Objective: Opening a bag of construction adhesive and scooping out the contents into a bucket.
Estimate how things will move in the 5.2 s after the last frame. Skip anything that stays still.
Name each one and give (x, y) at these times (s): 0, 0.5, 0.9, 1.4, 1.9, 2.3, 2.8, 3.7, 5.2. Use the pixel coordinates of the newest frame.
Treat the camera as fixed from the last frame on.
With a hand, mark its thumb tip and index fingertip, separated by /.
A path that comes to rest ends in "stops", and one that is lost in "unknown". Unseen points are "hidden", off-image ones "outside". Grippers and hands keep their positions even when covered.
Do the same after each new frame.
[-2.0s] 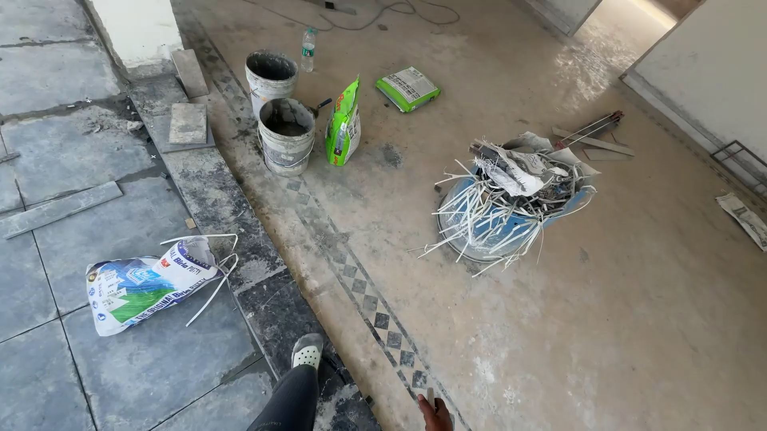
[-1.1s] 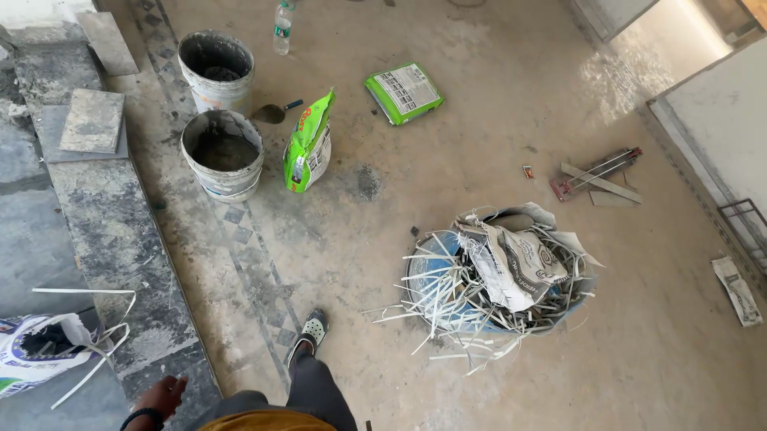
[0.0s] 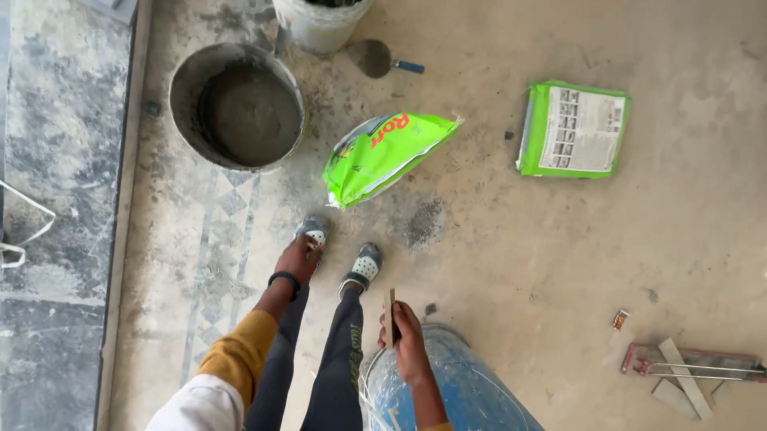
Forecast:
green Roff adhesive bag: (381, 156) (381, 156) (384, 140) (369, 141) (372, 145) (372, 145) (376, 145) (374, 146) (388, 157)
small brown tile piece with grid pattern: (391, 317) (360, 220) (338, 177) (329, 174) (367, 290) (376, 283) (369, 260) (352, 223) (333, 317)
left hand: (319, 248)/(309, 244) (324, 207)/(322, 211) (313, 200)/(312, 208) (314, 200)/(311, 206) (268, 208)/(273, 221) (351, 206)/(326, 206) (327, 216)/(325, 222) (322, 227)/(319, 242) (340, 203)/(339, 190)
right hand: (399, 305)/(385, 308) (362, 218)/(361, 212) (335, 176)/(345, 163) (326, 169)/(332, 159) (366, 283)/(367, 272) (374, 279)/(380, 273) (369, 255)/(373, 248) (351, 228)/(355, 212) (339, 309)/(337, 312)

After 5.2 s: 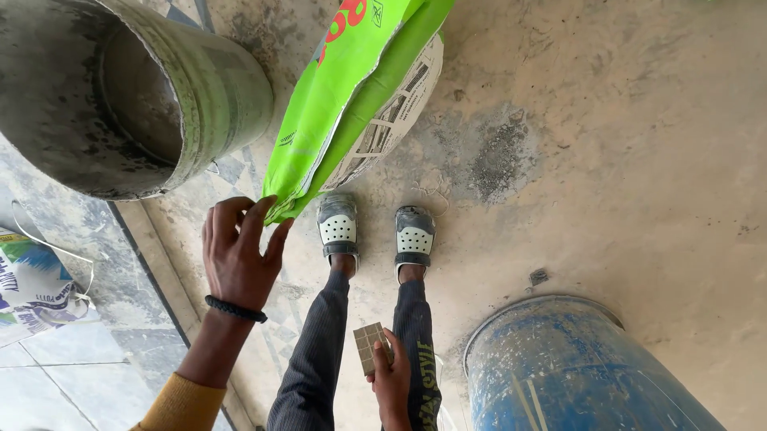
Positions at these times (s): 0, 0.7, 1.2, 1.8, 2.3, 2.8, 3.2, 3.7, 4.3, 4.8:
green Roff adhesive bag: (354, 96) (336, 114) (319, 128) (316, 111) (304, 125) (320, 114) (335, 76) (382, 40) outside outside
small brown tile piece with grid pattern: (373, 347) (365, 338) (400, 264) (389, 240) (340, 306) (345, 302) (351, 306) (421, 292) (567, 218) outside
left hand: (285, 218)/(270, 199) (252, 195)/(262, 197) (258, 212)/(269, 211) (252, 217)/(256, 211) (258, 215)/(243, 209) (261, 216)/(255, 210) (269, 211)/(249, 199) (346, 88)/(334, 88) outside outside
right hand: (376, 338)/(383, 333) (367, 330)/(376, 323) (401, 258)/(409, 250) (389, 239)/(396, 232) (343, 300)/(349, 295) (346, 296)/(352, 290) (352, 300)/(360, 294) (426, 287)/(429, 279) (573, 211)/(574, 208) outside/(601, 0)

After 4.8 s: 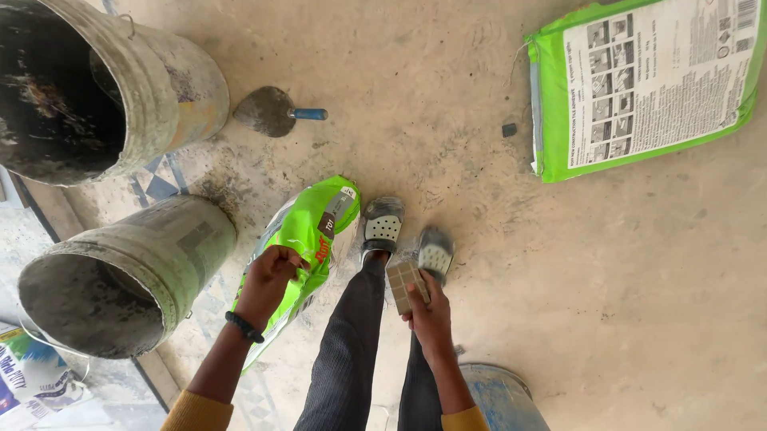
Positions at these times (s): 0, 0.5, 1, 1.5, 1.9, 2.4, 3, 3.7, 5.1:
green Roff adhesive bag: (300, 245) (302, 229) (279, 234) (261, 238) (265, 239) (264, 240) (276, 241) (278, 244) (274, 271)
small brown tile piece with grid pattern: (407, 285) (329, 270) (317, 275) (296, 269) (293, 270) (410, 292) (330, 265) (297, 271) (483, 275)
left hand: (296, 263)/(298, 262) (290, 286)/(291, 291) (271, 294)/(277, 293) (274, 294)/(279, 295) (275, 297)/(278, 300) (228, 297)/(230, 294) (282, 269)/(278, 285) (284, 279)/(283, 286) (427, 217)/(394, 203)
right hand: (409, 285)/(414, 273) (343, 258)/(337, 248) (323, 262)/(319, 248) (296, 252)/(293, 240) (294, 260)/(292, 244) (405, 287)/(397, 275) (336, 252)/(331, 240) (296, 258)/(290, 246) (488, 263)/(486, 258)

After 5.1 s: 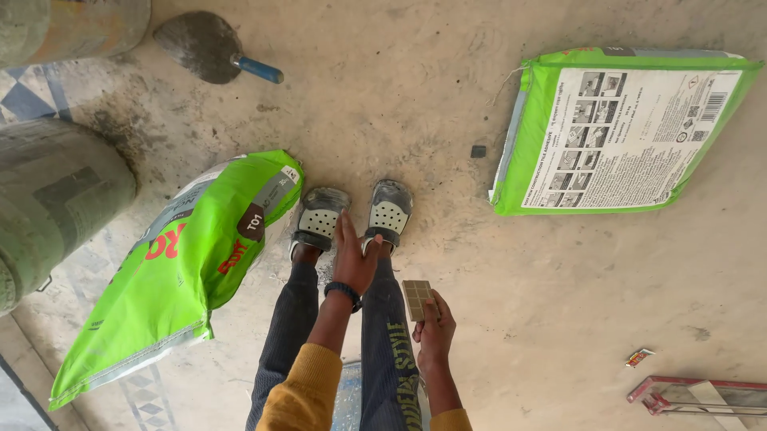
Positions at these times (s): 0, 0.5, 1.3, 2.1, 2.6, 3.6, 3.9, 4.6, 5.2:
green Roff adhesive bag: (180, 263) (180, 263) (180, 263) (205, 265) (192, 263) (183, 271) (190, 271) (190, 274) (186, 278)
small brown tile piece with grid pattern: (418, 300) (460, 246) (581, 160) stops
left hand: (376, 240)/(344, 214) (297, 360)/(275, 326) (287, 371)/(269, 349) (209, 395)/(179, 375) (179, 328)/(169, 313) (165, 267)/(170, 274) (190, 281)/(197, 298) (191, 302)/(195, 308) (165, 323)/(181, 323)
right hand: (427, 298)/(426, 289) (476, 248)/(472, 242) (400, 325)/(414, 320) (206, 347)/(227, 334) (221, 288)/(219, 299) (198, 296)/(195, 282) (205, 305)/(200, 291) (201, 311)/(205, 298) (182, 329)/(187, 319)

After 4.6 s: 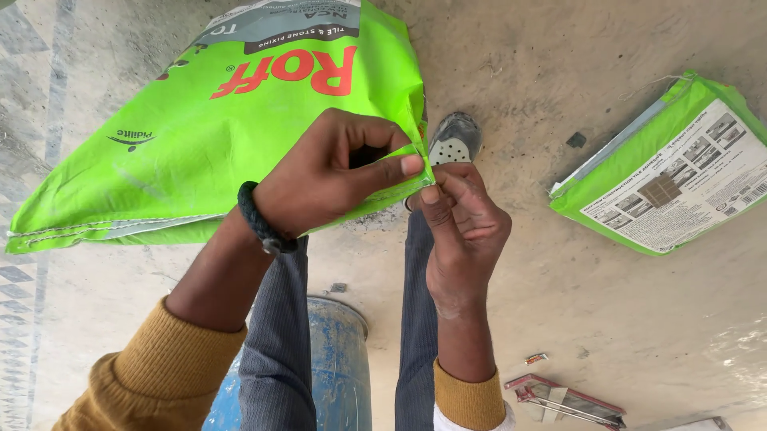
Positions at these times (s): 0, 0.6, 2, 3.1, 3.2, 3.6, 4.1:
green Roff adhesive bag: (252, 126) (259, 128) (266, 126) (274, 128) (276, 131) (275, 130) (278, 136)
left hand: (413, 172)/(393, 182) (390, 187)/(396, 196) (407, 196)/(402, 196) (399, 194)/(397, 196) (399, 199)/(400, 197) (402, 201)/(401, 198) (399, 203)/(396, 201)
right hand: (422, 191)/(419, 174) (413, 208)/(413, 195) (429, 204)/(431, 196) (429, 222)/(444, 206) (413, 216)/(432, 201) (430, 216)/(420, 230) (426, 227)/(420, 256)

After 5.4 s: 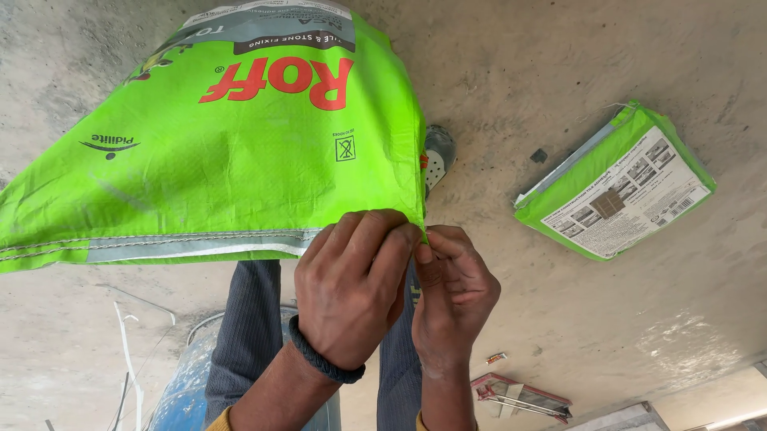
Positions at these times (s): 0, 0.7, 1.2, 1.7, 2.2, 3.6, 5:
green Roff adhesive bag: (246, 138) (250, 139) (256, 138) (267, 133) (254, 138) (253, 140) (229, 150)
left hand: (410, 247)/(412, 228) (404, 226)/(389, 214) (406, 239)/(391, 204) (419, 190)/(414, 196) (418, 208)/(416, 206) (414, 204)/(408, 204) (427, 211)/(413, 207)
right hand: (421, 250)/(421, 235) (421, 247)/(418, 237) (431, 254)/(426, 225) (435, 245)/(435, 227) (424, 223)/(439, 212) (441, 259)/(438, 254) (465, 246)/(461, 232)

